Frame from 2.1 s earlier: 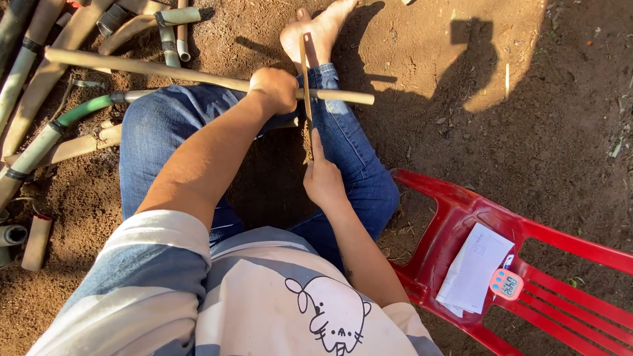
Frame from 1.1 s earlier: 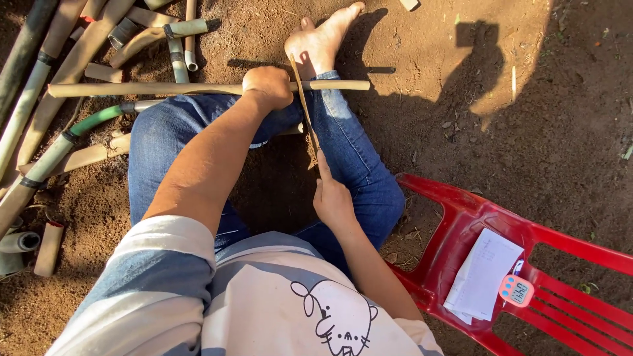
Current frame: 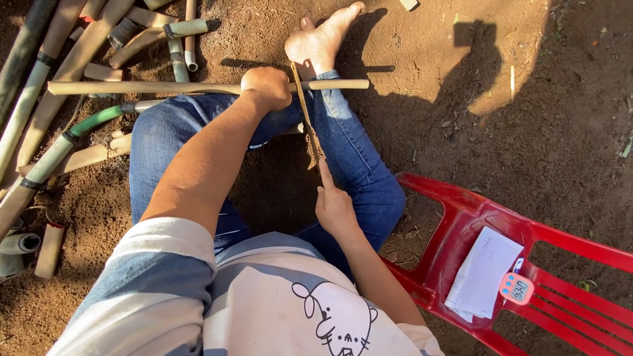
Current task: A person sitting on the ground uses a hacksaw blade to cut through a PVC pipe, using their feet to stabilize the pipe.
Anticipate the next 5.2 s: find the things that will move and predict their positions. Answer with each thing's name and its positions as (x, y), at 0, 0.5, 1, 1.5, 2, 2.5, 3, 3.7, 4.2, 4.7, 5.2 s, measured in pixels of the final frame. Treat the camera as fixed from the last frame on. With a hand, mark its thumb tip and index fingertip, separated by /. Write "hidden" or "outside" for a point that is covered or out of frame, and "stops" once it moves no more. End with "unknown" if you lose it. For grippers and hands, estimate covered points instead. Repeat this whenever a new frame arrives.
hacksaw blade: (307, 119) (304, 120) (306, 102) (304, 102) (306, 102) (307, 102) (307, 106) (306, 97) (307, 105) (305, 96) (306, 91)
long beige PVC pipe: (201, 88) (200, 90) (206, 86) (213, 93) (210, 90) (210, 89) (208, 91) (215, 90) stops
left hand: (281, 90)/(272, 100) (279, 92)/(271, 101) (288, 93)/(281, 97) (287, 100)/(280, 103) (283, 98)/(277, 101) (283, 99)/(277, 102) (280, 97)/(274, 99) (287, 92)/(280, 96) (290, 89)/(278, 93) (292, 94)/(282, 99) (292, 94)/(285, 99)
right hand: (321, 192)/(326, 159) (318, 193)/(323, 157) (319, 177)/(322, 143) (316, 168)/(318, 135) (318, 172)/(318, 138) (319, 173)/(318, 139) (322, 175)/(320, 139) (324, 170)/(323, 135) (325, 177)/(324, 143) (319, 165)/(319, 131) (318, 153)/(318, 119)

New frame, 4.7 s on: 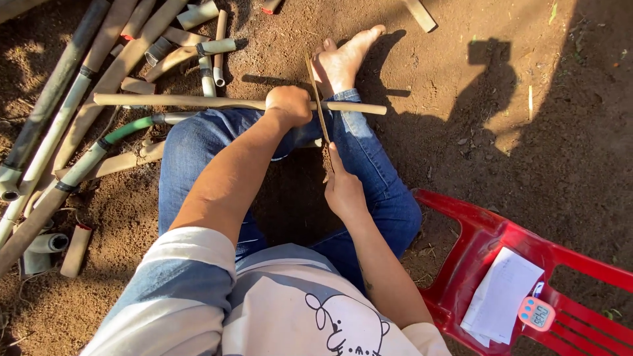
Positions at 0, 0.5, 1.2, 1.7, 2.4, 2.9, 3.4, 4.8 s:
hacksaw blade: (319, 109) (321, 104) (321, 100) (321, 98) (319, 84) (317, 85) (317, 92) (312, 103)
left hand: (307, 106)/(297, 110) (307, 106)/(300, 111) (307, 102)/(300, 106) (307, 104)/(299, 108) (310, 109)/(302, 109) (309, 107)/(301, 109) (305, 104)/(297, 110) (298, 117)/(290, 115)
right hand: (333, 176)/(333, 143) (332, 165)/(332, 132) (332, 163)/(332, 129) (332, 162)/(332, 129) (326, 139)/(326, 105) (326, 142)/(325, 108) (324, 144)/(322, 109) (320, 155)/(320, 122)

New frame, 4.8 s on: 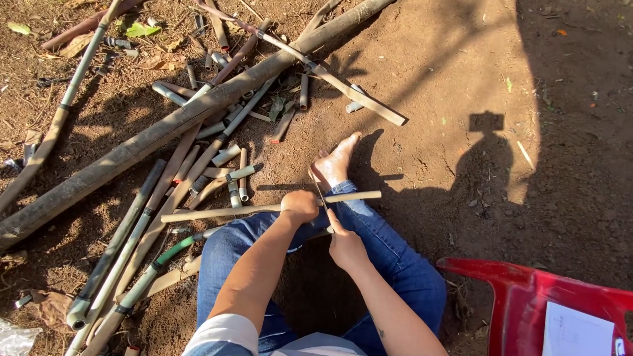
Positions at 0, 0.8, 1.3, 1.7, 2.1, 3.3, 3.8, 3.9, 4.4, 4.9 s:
hacksaw blade: (321, 195) (322, 190) (326, 185) (340, 176) (332, 181) (333, 207) (328, 198) (328, 198) (329, 188) (327, 189)
long beige PVC pipe: (262, 209) (264, 208) (271, 205) (269, 200) (274, 198) (260, 203) (262, 206) (260, 203) stops
left hand: (315, 208)/(309, 208) (319, 205)/(311, 207) (321, 203)/(317, 205) (321, 197)/(318, 197) stops
right hand: (336, 237)/(330, 209) (335, 234)/(331, 206) (338, 228)/(336, 201) (345, 234)/(352, 205) (343, 239)/(347, 210) (346, 260)/(346, 231) (343, 249)/(342, 221) (345, 253)/(345, 224) (347, 245)/(344, 216) (343, 236)/(340, 208)

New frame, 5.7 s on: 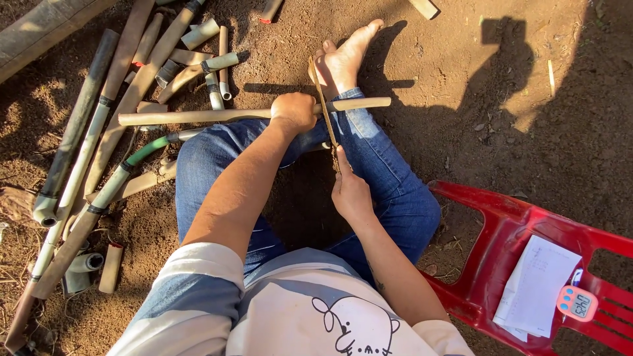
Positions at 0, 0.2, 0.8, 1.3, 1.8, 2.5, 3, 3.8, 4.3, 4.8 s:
hacksaw blade: (324, 111) (325, 110) (323, 106) (321, 103) (325, 107) (323, 118) (321, 121) (324, 126) stops
right hand: (340, 178)/(341, 145) (341, 179)/(341, 145) (337, 163)/(335, 128) (333, 154)/(331, 120) (336, 161)/(335, 127) (339, 172)/(335, 139) (338, 175)/(335, 142) (344, 185)/(339, 152) stops

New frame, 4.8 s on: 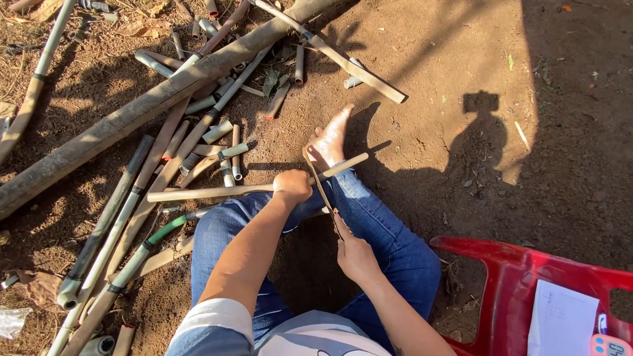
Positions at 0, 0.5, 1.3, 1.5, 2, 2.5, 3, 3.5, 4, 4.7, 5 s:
hacksaw blade: (321, 191) (326, 194) (321, 179) (322, 180) (322, 186) (319, 181) (319, 177) (317, 168) (320, 172) (324, 166) (355, 182)
long beige PVC pipe: (242, 189) (246, 189) (243, 184) (244, 182) (246, 188) (245, 188) (246, 187) (243, 182) (243, 179) (259, 185) (266, 183)
short beige PVC pipe piece: hidden hidden hidden hidden hidden hidden hidden (349, 164) (348, 160) (337, 166) (330, 170)
left hand: (300, 189)/(302, 187) (303, 188)/(303, 188) (303, 181)/(304, 183) (304, 179)/(305, 179) (304, 187)/(304, 186) (303, 188)/(302, 188) (306, 190)/(304, 188) (308, 186)/(305, 186) (310, 184)/(306, 184) (318, 179)/(315, 179) (322, 170)/(313, 171)
right hand: (343, 244)/(337, 214) (346, 246)/(339, 215) (340, 230)/(336, 201) (342, 235)/(337, 205) (339, 234)/(334, 204) (333, 224)/(329, 195) (334, 216)/(329, 187) (330, 209)/(327, 178) (333, 214)/(328, 186) (337, 219)/(337, 190) (363, 236)/(369, 208)

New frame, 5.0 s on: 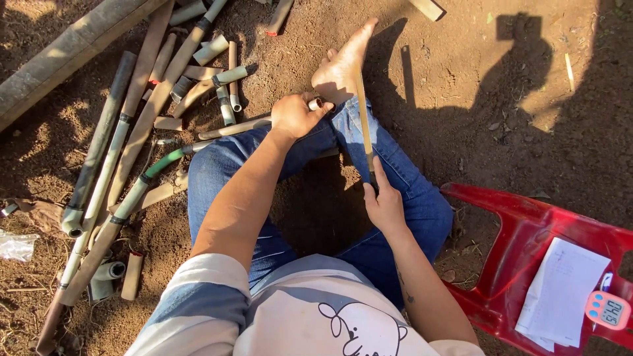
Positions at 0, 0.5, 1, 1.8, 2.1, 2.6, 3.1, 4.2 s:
hacksaw blade: (364, 124) (369, 122) (351, 109) (345, 129) (350, 117) (375, 75) (304, 115) (316, 167)
long beige PVC pipe: (260, 123) (265, 113) (288, 147) (294, 150) (296, 146) (310, 134) (281, 109) (220, 79)
short beige PVC pipe piece: (328, 106) (311, 111) stops
left hand: (325, 108)/(314, 108) (334, 116)/(309, 117) (348, 187)/(338, 176) (340, 199)/(337, 192) (348, 183)/(341, 176) (327, 145)/(290, 121) (293, 119)/(301, 119) (194, 64)/(227, 55)
right hand: (369, 184)/(378, 154) (376, 199)/(377, 183) (350, 192)/(353, 185) (346, 199)/(346, 199) (359, 192)/(357, 186) (362, 164)/(360, 164) (326, 187)/(329, 192) (363, 240)/(358, 215)

